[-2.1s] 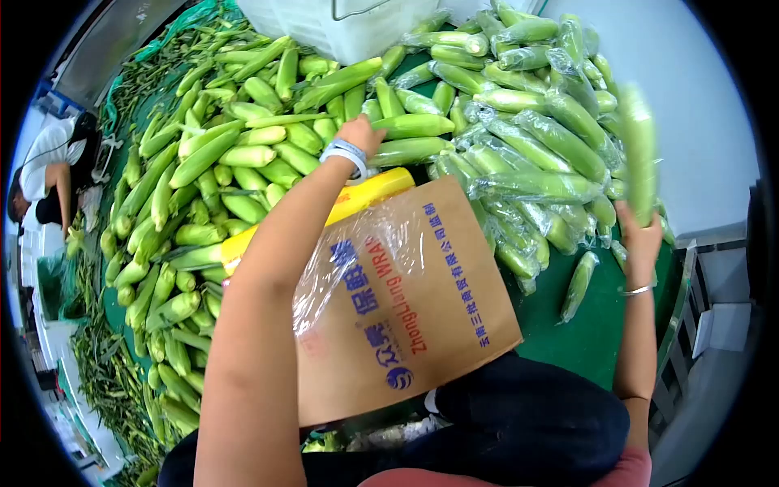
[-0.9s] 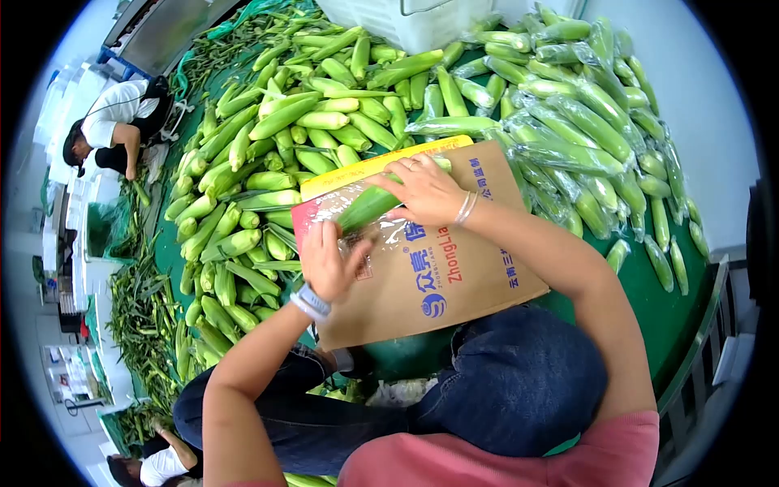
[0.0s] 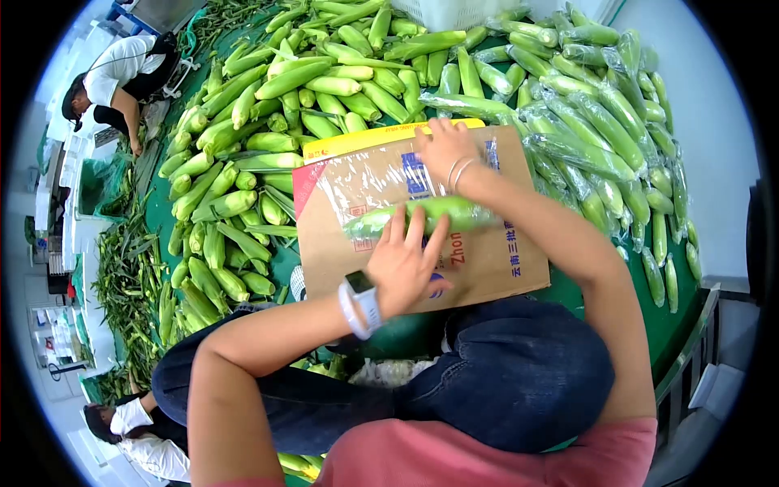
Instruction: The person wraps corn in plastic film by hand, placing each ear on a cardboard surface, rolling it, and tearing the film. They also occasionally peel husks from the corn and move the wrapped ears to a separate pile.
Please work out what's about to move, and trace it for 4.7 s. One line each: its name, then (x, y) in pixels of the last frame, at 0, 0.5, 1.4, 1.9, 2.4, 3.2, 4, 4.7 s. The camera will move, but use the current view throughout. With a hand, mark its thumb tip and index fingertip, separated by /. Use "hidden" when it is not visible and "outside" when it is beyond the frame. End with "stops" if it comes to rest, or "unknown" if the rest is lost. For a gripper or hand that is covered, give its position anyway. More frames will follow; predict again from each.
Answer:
ear of corn: (420, 218) (400, 257) (525, 166) (578, 163) (578, 154) stops
ear of corn: hidden hidden hidden (469, 73) (448, 29) (423, 176) (400, 250) (360, 331)
left hand: (443, 275)/(441, 226) (405, 283)/(428, 252) (510, 128)/(485, 126) (486, 96)/(467, 94) (465, 32)/(446, 33) (398, 202)/(394, 167) (416, 298)/(412, 257) (340, 354)/(356, 323)
right hand: (424, 156)/(422, 136) (435, 150)/(443, 143) (587, 165)/(596, 163) (661, 173)/(656, 169) (528, 206)/(544, 191) (404, 188)/(403, 166) (401, 231)/(398, 215) (438, 157)/(433, 153)

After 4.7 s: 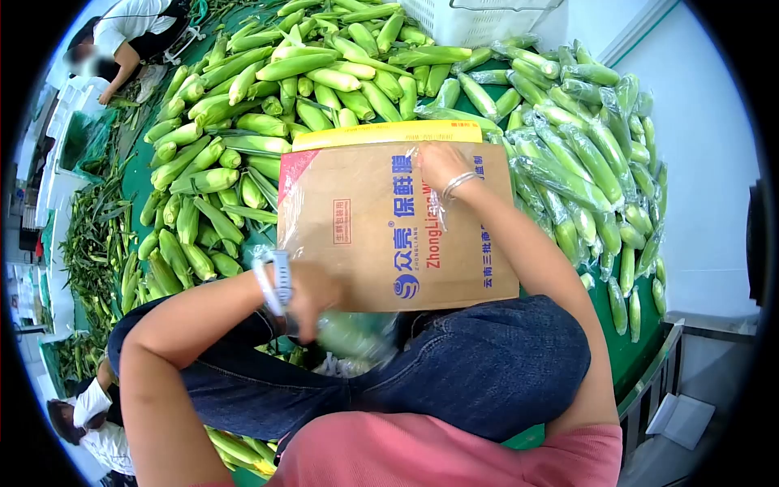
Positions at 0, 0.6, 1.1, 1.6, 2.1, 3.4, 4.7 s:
ear of corn: (331, 323) (346, 219) (612, 191) hidden hidden hidden hidden
ear of corn: (204, 181) (204, 181) (197, 179) (203, 151) (415, 165) (405, 189) (402, 205)
left hand: (310, 343)/(327, 314) (317, 169)/(297, 160) (226, 163)/(235, 167) (188, 145)/(206, 144) (366, 194)/(376, 147) (408, 240)/(416, 179) (369, 190)/(354, 192)
right hand: (428, 163)/(423, 159) (382, 268)/(384, 234) (587, 225)/(596, 219) (470, 203)/(487, 200) (530, 189)/(525, 191) (394, 129)/(396, 125) (470, 213)/(461, 180)

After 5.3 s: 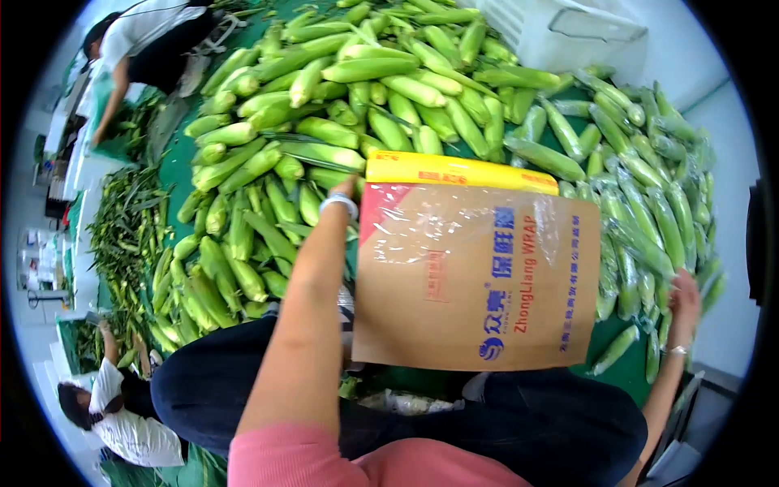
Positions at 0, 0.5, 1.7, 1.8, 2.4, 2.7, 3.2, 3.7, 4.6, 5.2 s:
ear of corn: (333, 180) (468, 137) (497, 370) (503, 341) (523, 291) (418, 386) (513, 318) (518, 328) (484, 377) (543, 293)
yellow roll of plastic film: (463, 173) (463, 173) (463, 173) (463, 173) (485, 174) stops
left hand: (356, 170)/(365, 184) (443, 188)/(429, 145) (428, 391)/(424, 391) (467, 379)/(460, 368) (494, 293)/(516, 267) (388, 412)/(425, 371) (521, 273)/(494, 232) (452, 235)/(442, 195) (392, 255)/(383, 250) (366, 189)/(412, 159)
right hand: (681, 284)/(680, 272) (554, 271)/(553, 282) (491, 364)/(490, 328) (488, 329)/(488, 298) (539, 199)/(539, 187) (535, 221)/(535, 205) (489, 369)/(476, 340) (504, 348)/(522, 310) (513, 375)/(534, 335) (526, 346)/(529, 311)

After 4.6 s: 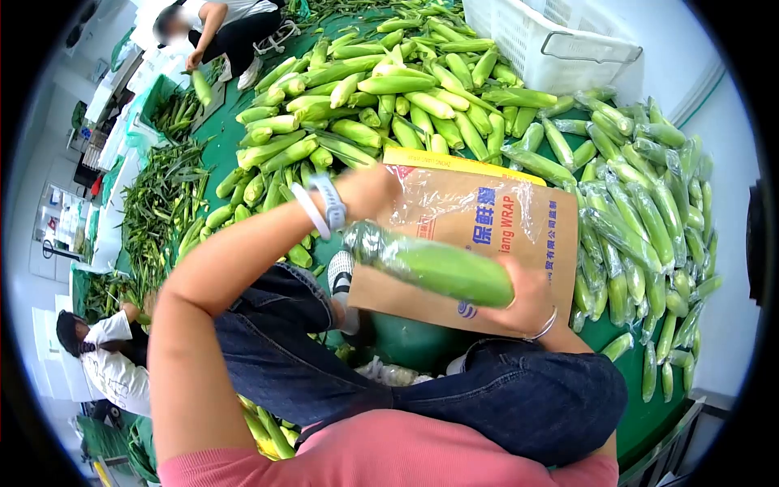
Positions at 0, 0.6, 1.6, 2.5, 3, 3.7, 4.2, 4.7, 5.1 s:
ear of corn: (438, 268) (481, 207) (485, 220) (464, 230) (476, 222) (490, 230) (662, 233) hidden hidden
left hand: (388, 201)/(382, 200) (368, 132)/(403, 128) (383, 145)/(401, 142) (312, 148)/(319, 155) (478, 210)/(469, 191) (476, 177)/(479, 186) (538, 238)/(543, 221) (434, 137)/(431, 136) (451, 162)/(442, 156)
right hand: (478, 305)/(493, 264) (486, 274)/(492, 249) (521, 286)/(486, 293) (499, 296)/(475, 295) (478, 276)/(494, 247) (498, 265)/(520, 238) (622, 264)/(617, 281) (616, 223)/(621, 217) (519, 246)/(541, 244)

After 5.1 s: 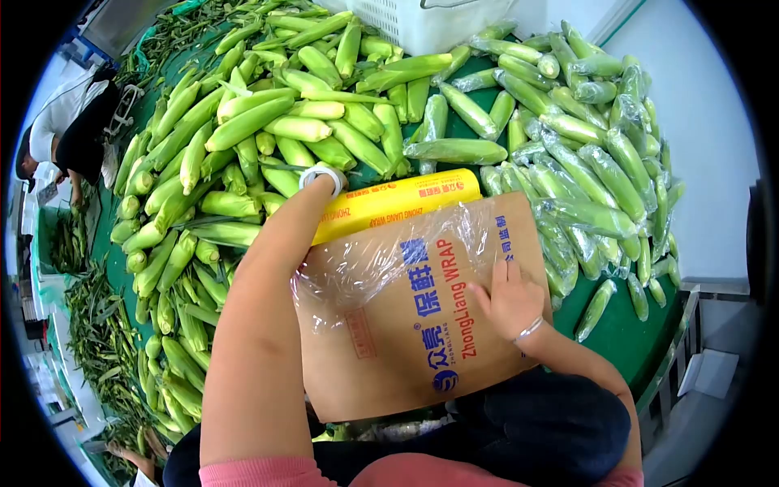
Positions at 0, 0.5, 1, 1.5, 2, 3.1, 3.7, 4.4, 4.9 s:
ear of corn: hidden (309, 137) (291, 274) (273, 216) (439, 276) (418, 295) (366, 460) (505, 376) (680, 196)
ear of corn: hidden hidden hidden hidden hidden hidden hidden (417, 187) (364, 149)
left hand: (349, 187)/(335, 181) (306, 137)/(296, 133) (269, 247)/(319, 219) (294, 262)/(258, 225) (420, 297)/(411, 282) (443, 321)/(418, 274) (360, 450)/(382, 437) (547, 362)/(527, 359) (369, 139)/(362, 148)
right hand: (475, 291)/(501, 278) (511, 297)/(515, 305) (503, 299)/(507, 303) (505, 295)/(506, 302) (429, 287)/(421, 249) (427, 217)/(422, 201) (433, 373)/(415, 326) (555, 324)/(554, 321) (688, 205)/(684, 202)

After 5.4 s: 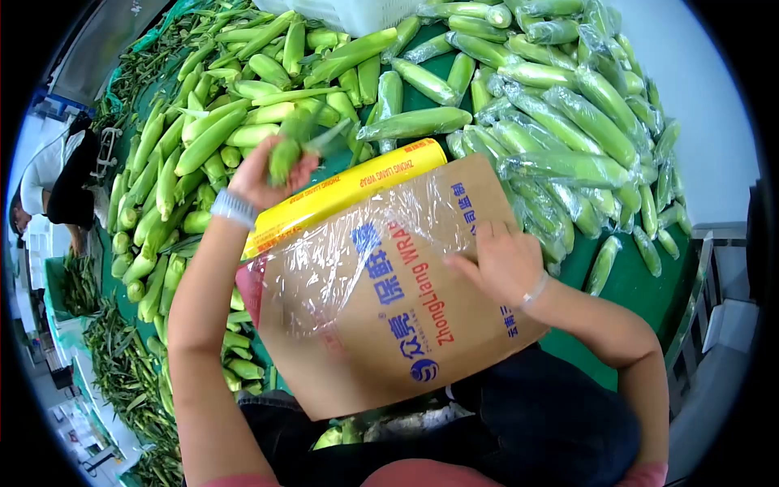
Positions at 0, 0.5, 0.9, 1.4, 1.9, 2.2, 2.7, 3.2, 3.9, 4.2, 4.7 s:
ear of corn: (292, 144) (369, 244) (329, 265) (397, 440) (375, 288) (391, 431) (321, 470) (413, 395) hidden hidden hidden
ear of corn: hidden hidden hidden hidden hidden hidden hidden hidden (208, 293) (231, 202) (376, 251)
yellow roll of plastic film: (343, 192) (343, 192) (343, 192) (343, 192) (340, 183) (341, 175) stops
left hand: (288, 139)/(301, 146) (324, 279)/(315, 243) (321, 313)/(307, 305) (396, 446)/(394, 430) (408, 275)/(379, 224) (378, 451)/(386, 417) (305, 416)/(298, 360) (292, 288)/(311, 286) (190, 290)/(208, 285) (256, 286)/(217, 240) (352, 296)/(342, 243)
right hand: (455, 261)/(484, 240) (531, 254)/(521, 263) (364, 246)/(336, 210) (428, 412)/(405, 386) (407, 195)/(407, 170) (407, 202)/(410, 179) (383, 432)/(359, 406) (513, 288)/(521, 262) (468, 266)/(496, 235) (444, 243)/(459, 236) (372, 249)/(371, 218)

